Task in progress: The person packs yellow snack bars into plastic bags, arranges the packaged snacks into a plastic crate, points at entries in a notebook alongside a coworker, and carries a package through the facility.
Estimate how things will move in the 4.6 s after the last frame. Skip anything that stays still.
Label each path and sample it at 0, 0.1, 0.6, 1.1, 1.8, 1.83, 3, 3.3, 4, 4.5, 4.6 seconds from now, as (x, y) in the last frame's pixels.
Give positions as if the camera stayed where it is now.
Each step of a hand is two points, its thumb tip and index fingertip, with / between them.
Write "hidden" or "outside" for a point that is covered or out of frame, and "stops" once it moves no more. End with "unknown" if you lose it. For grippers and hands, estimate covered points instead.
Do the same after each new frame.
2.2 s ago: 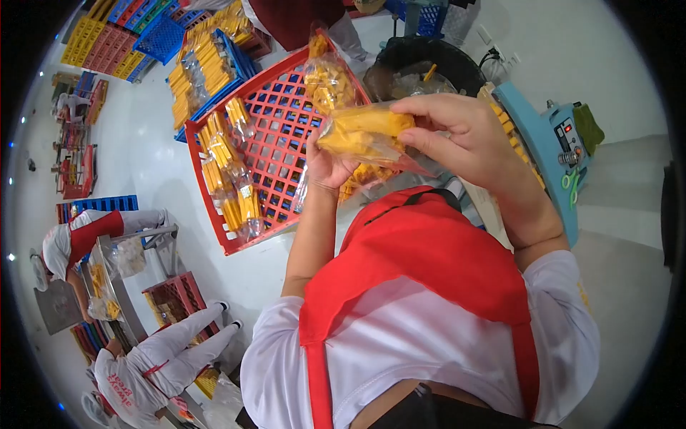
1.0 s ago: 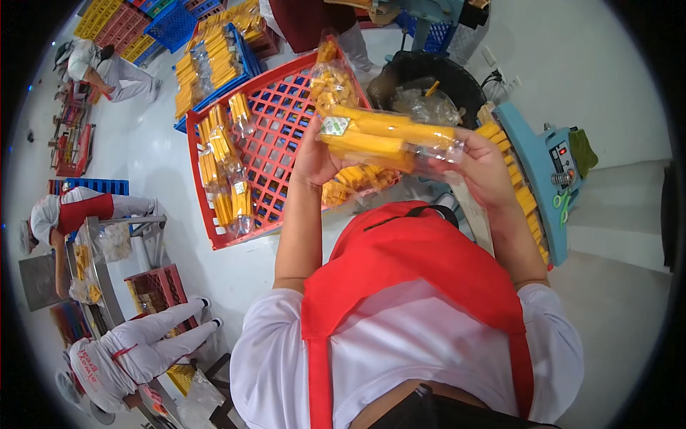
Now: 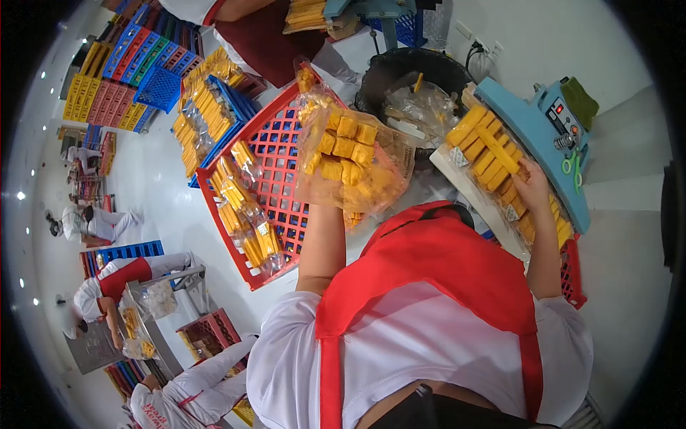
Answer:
clear bag of yellow snack bars: (348, 156) (356, 152) (376, 154) (368, 156) (371, 155) (369, 155) (362, 141) (354, 148) (360, 141) (373, 154) (373, 154)
yellow snack bar: hidden hidden hidden hidden (389, 137) (388, 134) (419, 122) (423, 125) (422, 130) (411, 154) (402, 156)
left hand: (311, 141)/(329, 119) (309, 134)/(328, 115) (326, 156)/(349, 123) (322, 175)/(336, 132) (338, 155)/(367, 142) (336, 154)/(366, 142) (309, 141)/(330, 125) (303, 145)/(322, 128) (307, 147)/(330, 126) (323, 150)/(338, 125) (323, 149)/(341, 125)
right hand: (517, 173)/(517, 164) (528, 160)/(530, 147) (435, 174)/(423, 163) (423, 160)/(414, 143) (419, 137)/(416, 124) (421, 135)/(416, 120) (471, 128)/(461, 113) (470, 131)/(464, 116) (465, 143)/(464, 127) (460, 162)/(458, 149) (448, 167)/(447, 157)

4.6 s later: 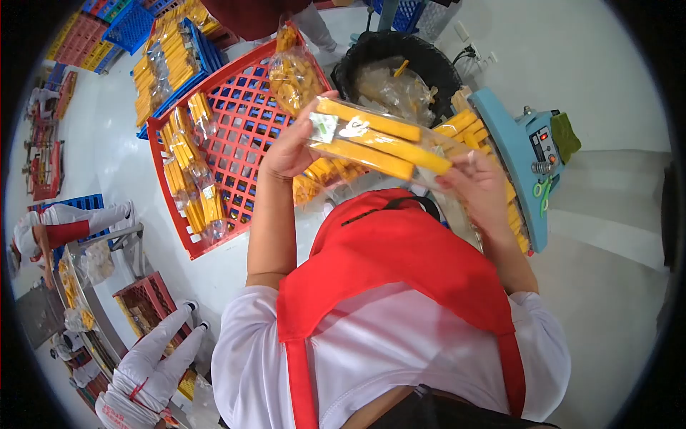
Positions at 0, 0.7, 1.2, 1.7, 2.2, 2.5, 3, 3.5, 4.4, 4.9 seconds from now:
clear bag of yellow snack bars: (368, 138) (373, 146) (381, 156) (398, 165) (414, 143) (432, 143) (441, 159) (436, 162) (395, 132) (398, 128)
yellow snack bar: (399, 148) (378, 146) hidden hidden hidden hidden hidden hidden hidden hidden
left hand: (311, 121)/(333, 96) (318, 118)/(347, 110) (333, 135)/(362, 131) (347, 139)/(364, 140) (359, 109)/(390, 110) (375, 105)/(407, 108) (395, 125)/(423, 131) (392, 125)/(418, 134) (334, 128)/(364, 88) (360, 153)/(362, 72)
right hand: (446, 172)/(447, 162) (418, 186)/(419, 154) (417, 194)/(418, 158) (439, 192)/(433, 155) (467, 183)/(460, 136) (486, 184)/(474, 140) (485, 194)/(479, 153) (466, 198)/(467, 156) (452, 176)/(440, 141) (463, 182)/(456, 150)

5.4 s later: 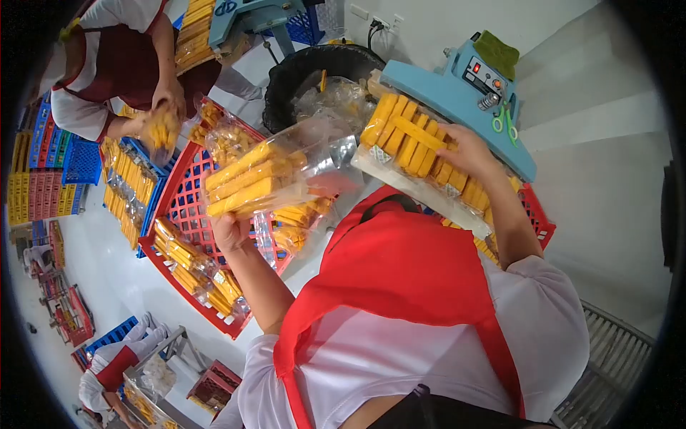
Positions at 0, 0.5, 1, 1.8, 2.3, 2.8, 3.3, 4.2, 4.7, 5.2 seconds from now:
clear bag of yellow snack bars: (263, 175) (270, 173) (283, 183) (306, 173) (294, 160) (270, 162) (301, 132) (246, 251) (268, 209) (267, 204)
yellow snack bar: (418, 133) (434, 143) (387, 170) hidden hidden hidden hidden hidden hidden hidden
left hand: (226, 218)/(211, 171) (233, 216)/(210, 163) (256, 230)/(223, 169) (242, 189)/(244, 152) (249, 198)/(225, 180) (239, 202)/(221, 165) (265, 142)/(287, 125) (204, 261)/(215, 237) (329, 322)/(333, 321) (288, 300)/(290, 299)
right hand: (445, 146)/(445, 126) (487, 150)/(478, 125) (438, 178)/(429, 155) (375, 198)/(347, 164) (279, 169)/(291, 168) (229, 110)/(202, 98) (254, 117)/(262, 129) (205, 213)/(214, 214) (269, 228)/(277, 225) (296, 235)/(299, 231)

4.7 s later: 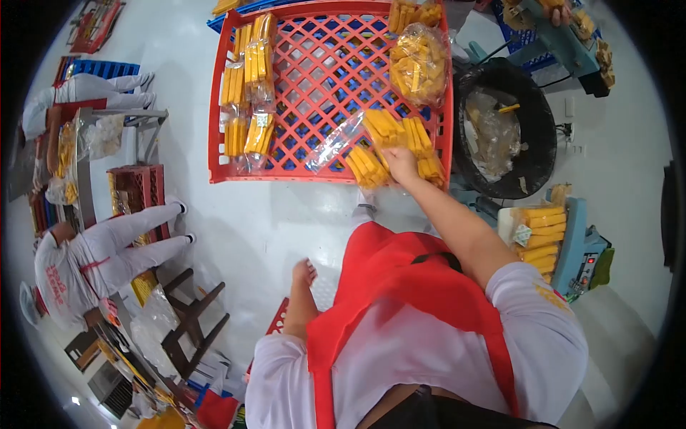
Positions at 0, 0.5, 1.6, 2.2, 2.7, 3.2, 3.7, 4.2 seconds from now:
green cloth: (602, 267) (602, 267) (600, 256) (625, 275) (594, 271) (601, 216) (570, 192) (579, 235)
left hand: (307, 257)/(309, 260) (302, 208)/(303, 208) (345, 240)/(340, 236) (384, 218)/(383, 212) (630, 284)/(632, 259) (625, 177)/(617, 169) (619, 231)/(615, 201) (629, 199)/(623, 213)
right hand: (380, 151)/(385, 157) (392, 185)/(395, 183) (606, 263)/(612, 269) (631, 295)/(632, 289) (625, 270)/(612, 250) (619, 261)/(612, 212) (623, 236)/(612, 192) (613, 233)/(609, 195)

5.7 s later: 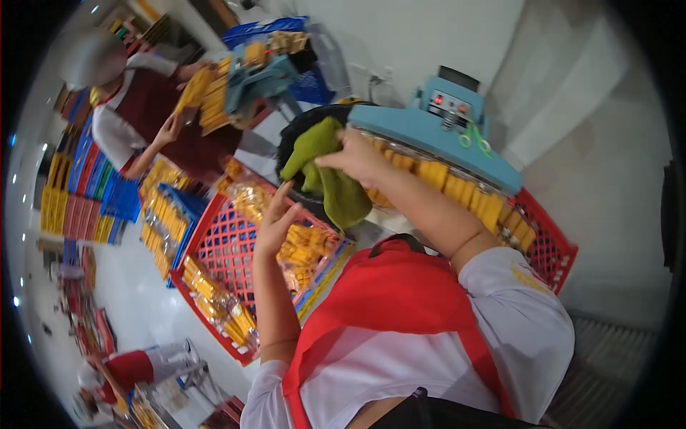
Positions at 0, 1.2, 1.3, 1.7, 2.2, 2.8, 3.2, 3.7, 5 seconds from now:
green cloth: (327, 172) (464, 98) stops
pack of yellow snack bars: (488, 210) (488, 210) (488, 210) (488, 210) (488, 210) (488, 210) (482, 218) (480, 219) (529, 313)
pack of yellow snack bars: (461, 192) (461, 192) (461, 192) (461, 192) (461, 192) (461, 192) (461, 192) (461, 192) (504, 284)
left hand: (298, 206)/(292, 184) (386, 150)/(382, 142) (387, 149)/(382, 144) (383, 154)/(381, 140) (367, 171)/(355, 144) (367, 173)/(354, 146) (367, 181)/(348, 146) (362, 188)/(350, 149) (507, 281)/(504, 284)
right hand: (323, 158)/(317, 146) (390, 160)/(399, 150) (389, 160)/(397, 152) (385, 166)/(393, 156) unknown

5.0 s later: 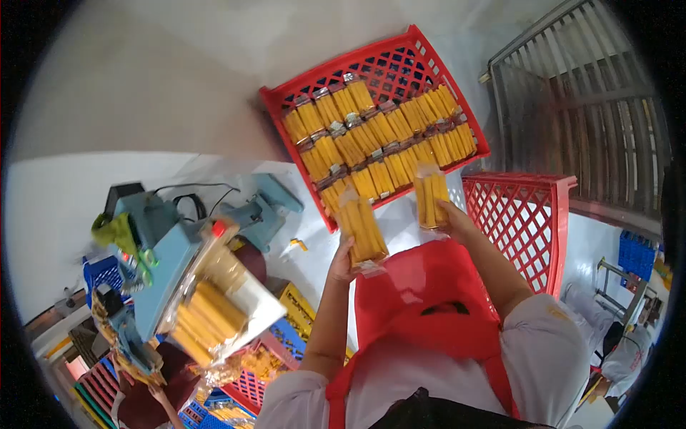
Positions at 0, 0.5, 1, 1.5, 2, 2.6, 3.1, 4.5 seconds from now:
pack of yellow snack bars: (432, 198) (385, 87) (377, 83) (379, 85) (379, 85) (382, 82) (384, 82) hidden
pack of yellow snack bars: (361, 227) (341, 161) (352, 127) (377, 104) (391, 82) (396, 82) (395, 84) hidden
left hand: (350, 237)/(362, 226) (346, 166)/(332, 162) (360, 129)/(335, 133) (379, 108)/(366, 105) (386, 108)/(378, 101) (392, 96)/(375, 83) (389, 91)/(374, 84) (284, 388)/(286, 390)
right hand: (436, 202)/(428, 200) (382, 98)/(393, 82) (379, 91)/(384, 77) (386, 108)/(383, 95) (389, 94)/(396, 78) (394, 92)/(402, 79) (395, 93)/(401, 80) (323, 231)/(320, 232)

